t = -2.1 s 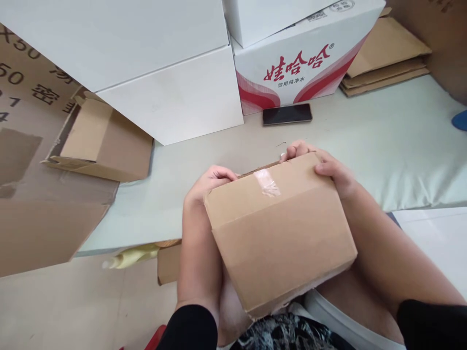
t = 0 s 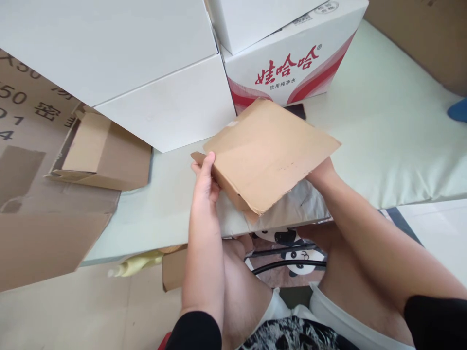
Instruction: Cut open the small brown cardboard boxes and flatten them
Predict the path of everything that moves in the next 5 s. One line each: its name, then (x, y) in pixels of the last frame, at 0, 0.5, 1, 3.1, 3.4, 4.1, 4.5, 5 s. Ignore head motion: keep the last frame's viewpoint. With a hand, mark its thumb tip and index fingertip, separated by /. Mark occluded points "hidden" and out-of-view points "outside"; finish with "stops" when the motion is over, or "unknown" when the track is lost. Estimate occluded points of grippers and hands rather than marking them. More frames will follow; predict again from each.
small brown cardboard box: (266, 156) (249, 141) (257, 139) outside (370, 54) stops
small brown cardboard box: (104, 152) (104, 152) (104, 152) (104, 152) (104, 152) (104, 152) (118, 150) (221, 194)
left hand: (211, 152)/(213, 155) (196, 150)/(206, 151) (203, 151)/(199, 159) (209, 160)/(208, 164) (200, 159)/(202, 163) (92, 212)/(100, 207) (70, 230)/(75, 234) (141, 168)/(142, 160)
right hand: (285, 149)/(289, 143) (271, 176)/(268, 173) (247, 203)/(242, 189) outside/(459, 3) (333, 135)/(339, 134) (129, 186)/(114, 178) (93, 180)/(102, 181) (245, 227)/(245, 234)

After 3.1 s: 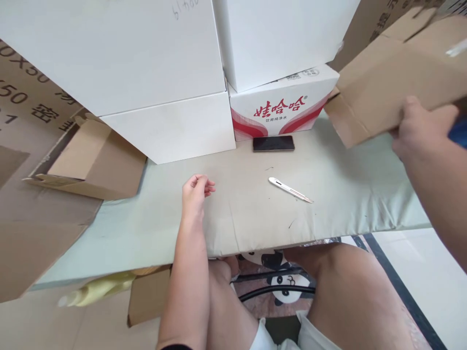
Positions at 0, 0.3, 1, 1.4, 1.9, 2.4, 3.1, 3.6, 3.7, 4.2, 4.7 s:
small brown cardboard box: (398, 78) (344, 105) stops
small brown cardboard box: (91, 160) (91, 160) (91, 160) (113, 160) (215, 212) (228, 207) (231, 216) (230, 215) (233, 198) (250, 184) (243, 193)
left hand: (207, 178)/(206, 182) (200, 177)/(200, 180) (79, 224)/(89, 220) (46, 245)/(52, 249) (145, 183)/(144, 174) (193, 176)/(184, 159) (221, 184)/(206, 167) (211, 185)/(200, 170) (201, 179)/(192, 163) (225, 176)/(234, 182) (242, 190)/(236, 174)
right hand: (409, 93)/(397, 87) (318, 166)/(322, 164) (122, 199)/(107, 188) (85, 189)/(93, 191) (242, 247)/(241, 255) (259, 235)/(265, 224) (258, 253)/(241, 231) (251, 207)/(247, 192) (264, 196)/(255, 181) (257, 217)/(242, 188) (263, 199)/(257, 205)

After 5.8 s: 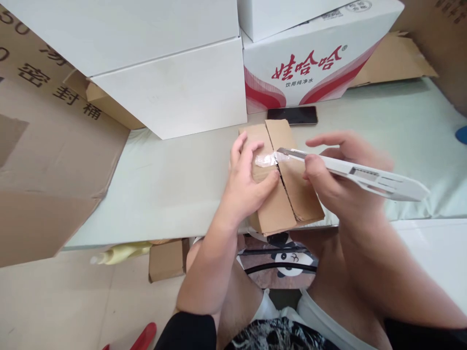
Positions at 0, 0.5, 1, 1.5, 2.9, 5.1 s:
small brown cardboard box: (281, 177) (277, 180) (272, 178) (278, 179) (277, 178) (268, 226)
white utility knife: (358, 173) (322, 192) (311, 215) (372, 213) (321, 194) hidden
left hand: (277, 172)/(266, 147) (267, 167)/(266, 149) (256, 169)/(258, 150) (293, 189)/(277, 158) (262, 170)/(262, 150) (217, 184)/(218, 165)
right hand: (307, 153)/(304, 154) (292, 169)/(289, 176) (287, 191)/(288, 204) (319, 183)/(313, 193) (291, 175)/(286, 178) (326, 144)/(313, 144)

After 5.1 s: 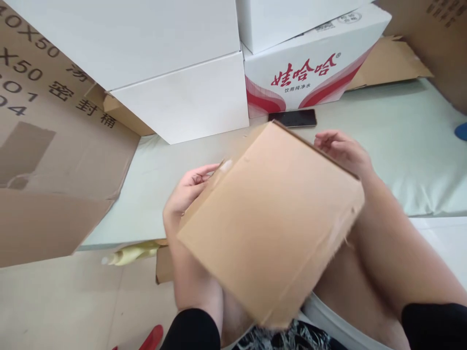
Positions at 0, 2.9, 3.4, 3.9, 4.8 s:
small brown cardboard box: (270, 222) (259, 158) (255, 145) (247, 170) (249, 188)
right hand: (323, 143)/(311, 144) (298, 161)/(311, 146) (267, 187)/(267, 176) (258, 234)/(257, 234) (318, 182)/(300, 178)

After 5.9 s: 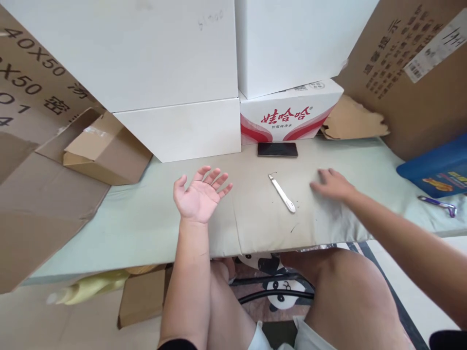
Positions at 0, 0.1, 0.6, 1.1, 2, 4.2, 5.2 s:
small brown cardboard box: (107, 149) (107, 149) (107, 149) (115, 158) (228, 217) (240, 183) (253, 188)
left hand: (183, 172)/(204, 170) (178, 173)/(200, 170) (132, 207)/(137, 216) (54, 233)/(106, 235) (178, 183)/(181, 181) (228, 170)/(239, 170) (270, 187)/(261, 167)
right hand: (307, 183)/(314, 174) (305, 192)/(311, 181) (210, 189)/(206, 182) (93, 162)/(77, 165) (259, 224)/(248, 231) (298, 171)/(277, 166) (285, 180)/(276, 175)

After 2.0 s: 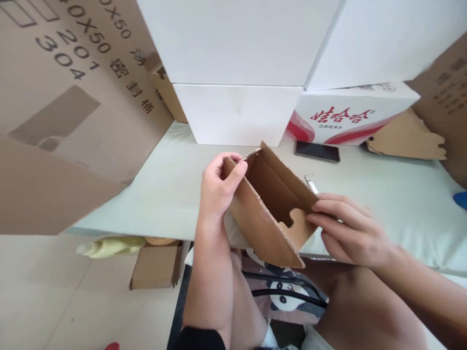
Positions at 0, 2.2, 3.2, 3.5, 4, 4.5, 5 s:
small brown cardboard box: (270, 206) (279, 176) (292, 184) (291, 184) (292, 186) (298, 188) (300, 188)
white utility knife: (312, 185) (312, 185) (312, 185) (312, 188) (388, 167) (378, 199) (385, 206)
left hand: (243, 160)/(239, 159) (285, 158)/(284, 163) (327, 185)/(317, 163) (321, 184)/(312, 167) (328, 184)/(314, 166) (328, 183)/(329, 169) (320, 185)/(335, 171)
right hand: (320, 219)/(309, 223) (363, 173)/(332, 165) (340, 181)/(327, 174) (316, 199)/(313, 186) (379, 169)/(372, 158) (355, 183)/(347, 181) (359, 194)/(354, 195)

